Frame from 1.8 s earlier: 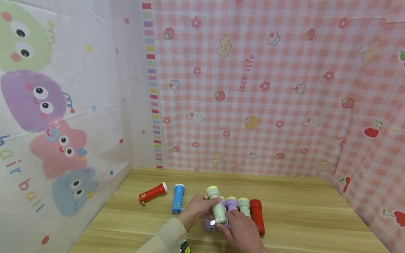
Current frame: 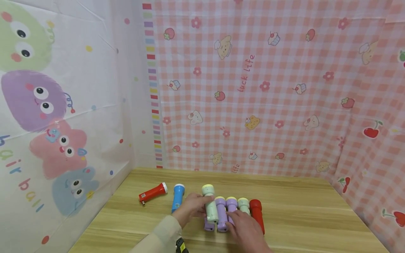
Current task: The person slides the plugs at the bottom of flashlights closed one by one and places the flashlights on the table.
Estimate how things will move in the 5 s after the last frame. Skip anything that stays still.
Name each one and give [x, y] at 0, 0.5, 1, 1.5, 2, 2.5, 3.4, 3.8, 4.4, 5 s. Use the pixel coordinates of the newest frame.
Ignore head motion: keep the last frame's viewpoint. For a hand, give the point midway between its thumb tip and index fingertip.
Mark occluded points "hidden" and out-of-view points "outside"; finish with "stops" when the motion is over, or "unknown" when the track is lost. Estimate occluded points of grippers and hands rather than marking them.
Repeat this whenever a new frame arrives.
pale green flashlight: [210, 204] [207, 204] [203, 205] [200, 205] [197, 205] [197, 207] [195, 212] stops
left hand: [210, 197] [208, 197] [204, 197] [201, 197] [199, 198] [198, 200] [196, 204] [196, 205] [196, 205] [192, 200]
right hand: [225, 215] [238, 213] [243, 209] [239, 211] stops

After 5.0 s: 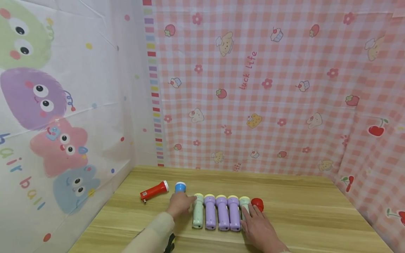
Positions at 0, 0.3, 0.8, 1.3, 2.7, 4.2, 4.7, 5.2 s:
blue flashlight: [180, 191] [180, 191] [180, 191] [179, 198] [180, 197] [183, 195] [188, 191] [192, 190]
left hand: [193, 198] [189, 192] [184, 189] [181, 189] [180, 190] [183, 188] [187, 185] [190, 184]

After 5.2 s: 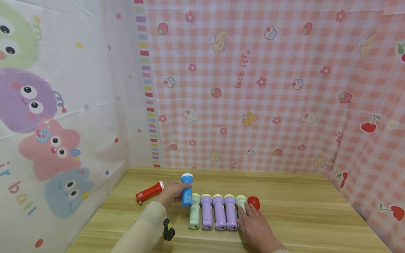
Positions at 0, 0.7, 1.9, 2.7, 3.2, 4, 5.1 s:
blue flashlight: [187, 190] [195, 194] [204, 197] [208, 197] [209, 198] stops
left hand: [186, 184] [195, 187] [204, 190] [207, 190] [208, 190] [210, 193] [211, 194]

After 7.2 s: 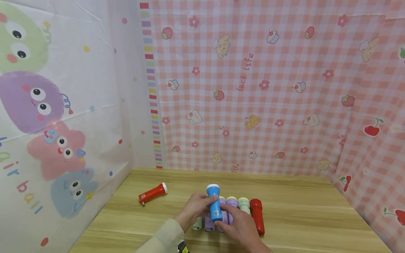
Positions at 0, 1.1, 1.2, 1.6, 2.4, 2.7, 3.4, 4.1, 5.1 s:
blue flashlight: [215, 202] [210, 201] [209, 200] [207, 199] [204, 198] [204, 198] [199, 195] [189, 193] [183, 200]
left hand: [214, 196] [209, 193] [208, 193] [206, 192] [203, 190] [203, 190] [201, 187] [188, 186] [179, 192]
right hand: [216, 209] [225, 209] [227, 209] [237, 208] [241, 212] stops

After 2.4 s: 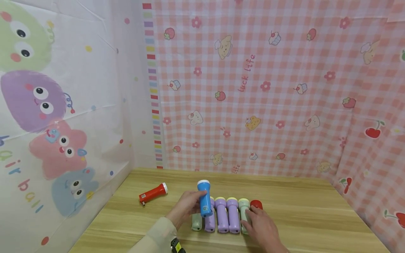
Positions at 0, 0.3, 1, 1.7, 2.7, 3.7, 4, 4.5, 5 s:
blue flashlight: [205, 198] [204, 198] [200, 195] [189, 193] [183, 200] [184, 210] [178, 210] [182, 212] [184, 212]
left hand: [204, 190] [203, 190] [202, 188] [189, 186] [180, 192] [179, 200] [174, 200] [179, 201] [183, 201]

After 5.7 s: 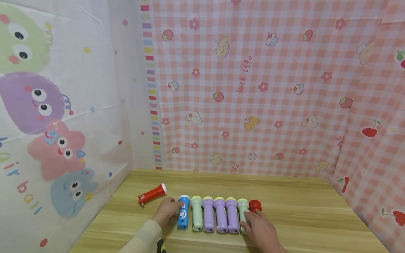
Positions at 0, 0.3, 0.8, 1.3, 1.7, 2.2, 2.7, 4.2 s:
left hand: [177, 199] [176, 197] [171, 191] [162, 188] [158, 187] [158, 190] [158, 192] [162, 192]

